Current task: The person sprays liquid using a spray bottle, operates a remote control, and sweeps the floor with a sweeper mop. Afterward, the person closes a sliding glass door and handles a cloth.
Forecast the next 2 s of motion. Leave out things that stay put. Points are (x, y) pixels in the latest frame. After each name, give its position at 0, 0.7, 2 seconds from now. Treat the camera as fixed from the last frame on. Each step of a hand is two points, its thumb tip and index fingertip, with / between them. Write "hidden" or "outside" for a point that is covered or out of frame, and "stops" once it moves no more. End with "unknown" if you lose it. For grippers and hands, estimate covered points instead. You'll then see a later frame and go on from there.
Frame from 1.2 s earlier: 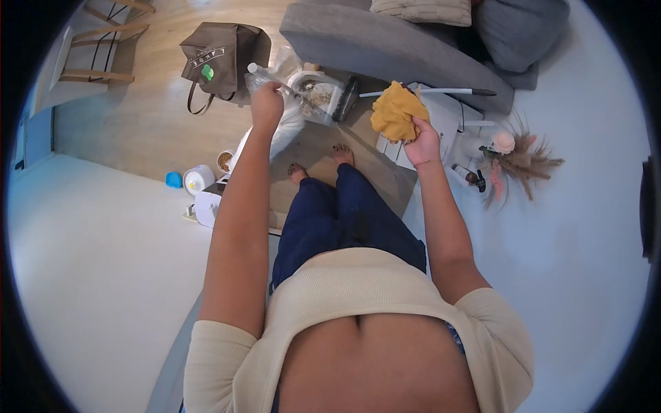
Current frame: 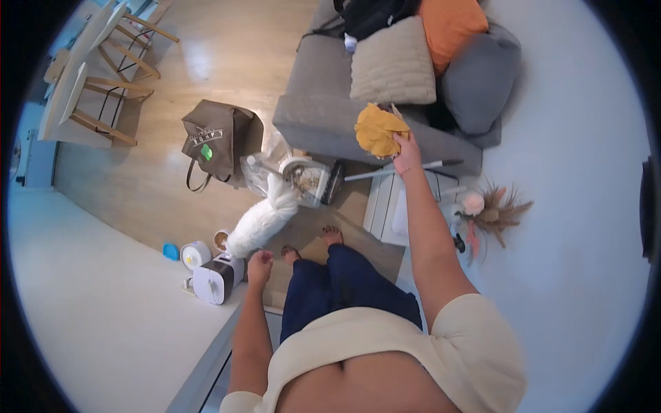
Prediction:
left hand: (271, 259)/(270, 256) (261, 209)/(277, 197) (228, 320)/(231, 319)
right hand: (393, 136)/(396, 128) (267, 229)/(261, 204) (275, 226)/(275, 221)

